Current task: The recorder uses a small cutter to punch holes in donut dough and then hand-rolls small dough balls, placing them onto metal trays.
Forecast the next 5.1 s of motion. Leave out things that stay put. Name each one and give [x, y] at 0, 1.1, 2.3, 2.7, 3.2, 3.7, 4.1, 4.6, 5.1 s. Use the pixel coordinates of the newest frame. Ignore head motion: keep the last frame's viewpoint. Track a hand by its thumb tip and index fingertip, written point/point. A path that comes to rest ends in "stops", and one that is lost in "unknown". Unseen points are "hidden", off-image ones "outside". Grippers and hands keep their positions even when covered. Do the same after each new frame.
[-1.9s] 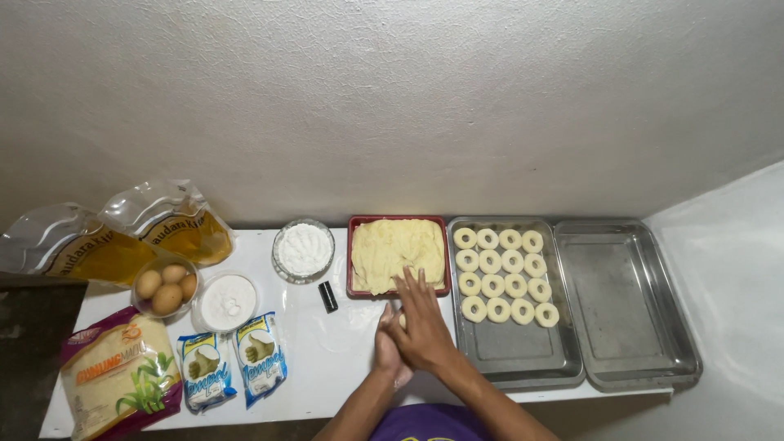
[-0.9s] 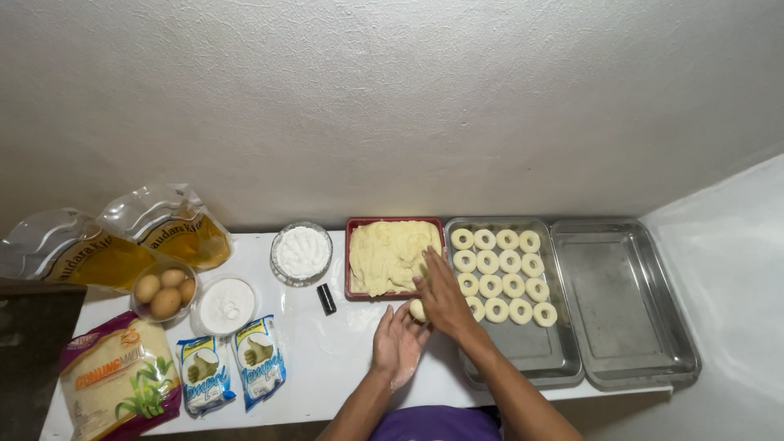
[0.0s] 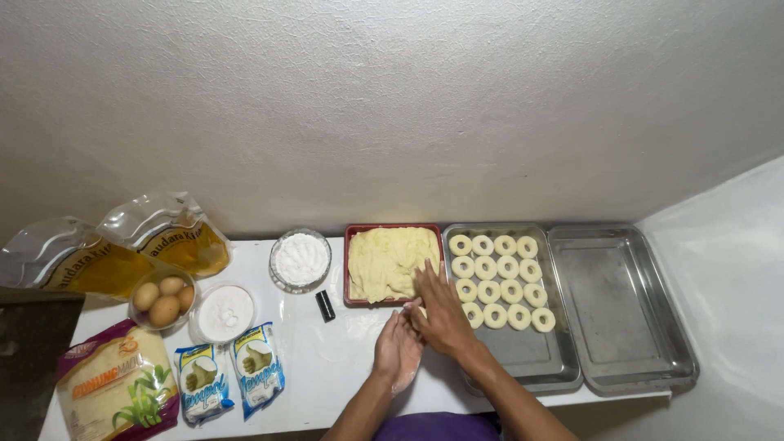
small dough ball: [419, 315] hidden hidden hidden [411, 323] [409, 325] [407, 327] [431, 314] [422, 324]
left hand: [397, 309]/[421, 297] [373, 311]/[402, 295] [397, 315]/[426, 306] [387, 316]/[419, 301] [386, 311]/[411, 296] [409, 319]/[427, 309] [386, 310]/[413, 300] [396, 312]/[428, 308] [387, 311]/[416, 296]
right hand: [404, 305]/[418, 267] [366, 382]/[367, 325] [410, 307]/[412, 284] [389, 334]/[402, 293] [400, 316]/[412, 285] [408, 296]/[422, 266] [390, 332]/[405, 292] [433, 275]/[435, 266] [369, 364]/[384, 309]

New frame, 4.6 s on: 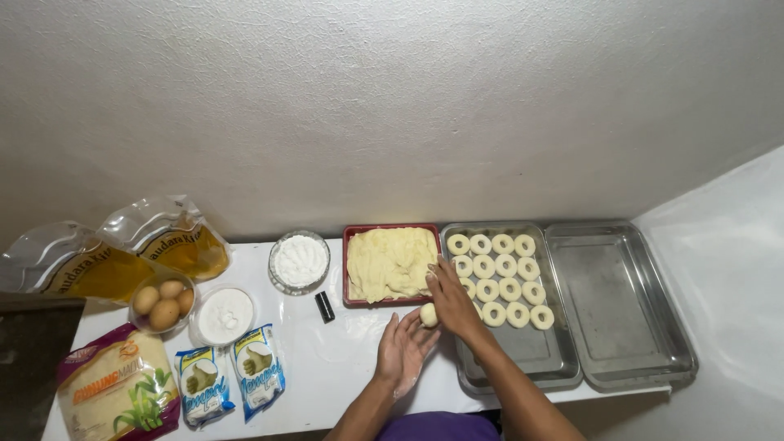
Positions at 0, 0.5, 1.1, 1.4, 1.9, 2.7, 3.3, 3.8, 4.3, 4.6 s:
small dough ball: [429, 315] [419, 324] [408, 336] hidden hidden hidden [422, 333] [417, 338] [430, 338] [438, 337]
left hand: [394, 314]/[425, 308] [384, 313]/[414, 297] [382, 312]/[412, 303] [386, 312]/[419, 302] [379, 314]/[414, 300] [379, 315]/[418, 302] [388, 318]/[417, 301] [390, 322]/[423, 307] [375, 314]/[417, 295] [394, 317]/[447, 313]
right hand: [430, 276]/[432, 266] [367, 366]/[381, 310] [387, 337]/[402, 296] [390, 327]/[396, 290] [378, 379]/[381, 325] [382, 381]/[383, 327] [437, 299]/[419, 286] [406, 337]/[399, 286] [387, 415]/[369, 351] [427, 313]/[430, 264]

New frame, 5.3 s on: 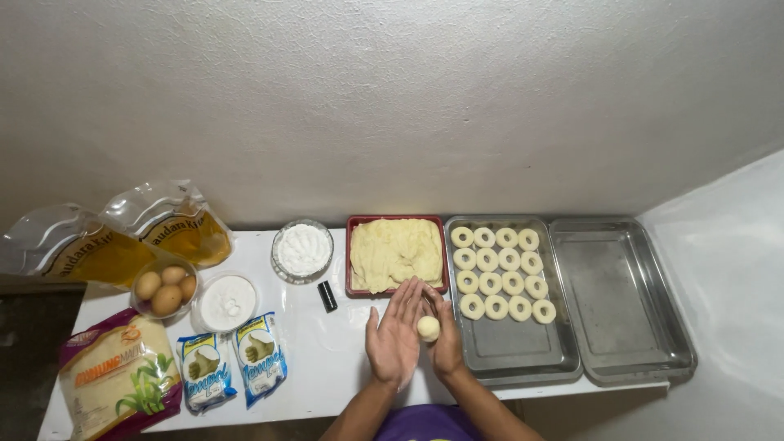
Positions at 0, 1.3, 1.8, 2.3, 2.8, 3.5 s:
small dough ball: [428, 327] [401, 338] [396, 328] [399, 322] [395, 320] [393, 319]
left hand: [370, 307]/[406, 280] [396, 325]/[411, 319] [396, 339]/[400, 319] [396, 343]/[392, 307] [372, 350]/[390, 320] [374, 350]/[390, 321]
right hand: [449, 300]/[425, 285] [424, 297]/[413, 287] [474, 315]/[470, 313] [448, 323]/[446, 319] [404, 351]/[401, 316] [396, 355]/[398, 318]

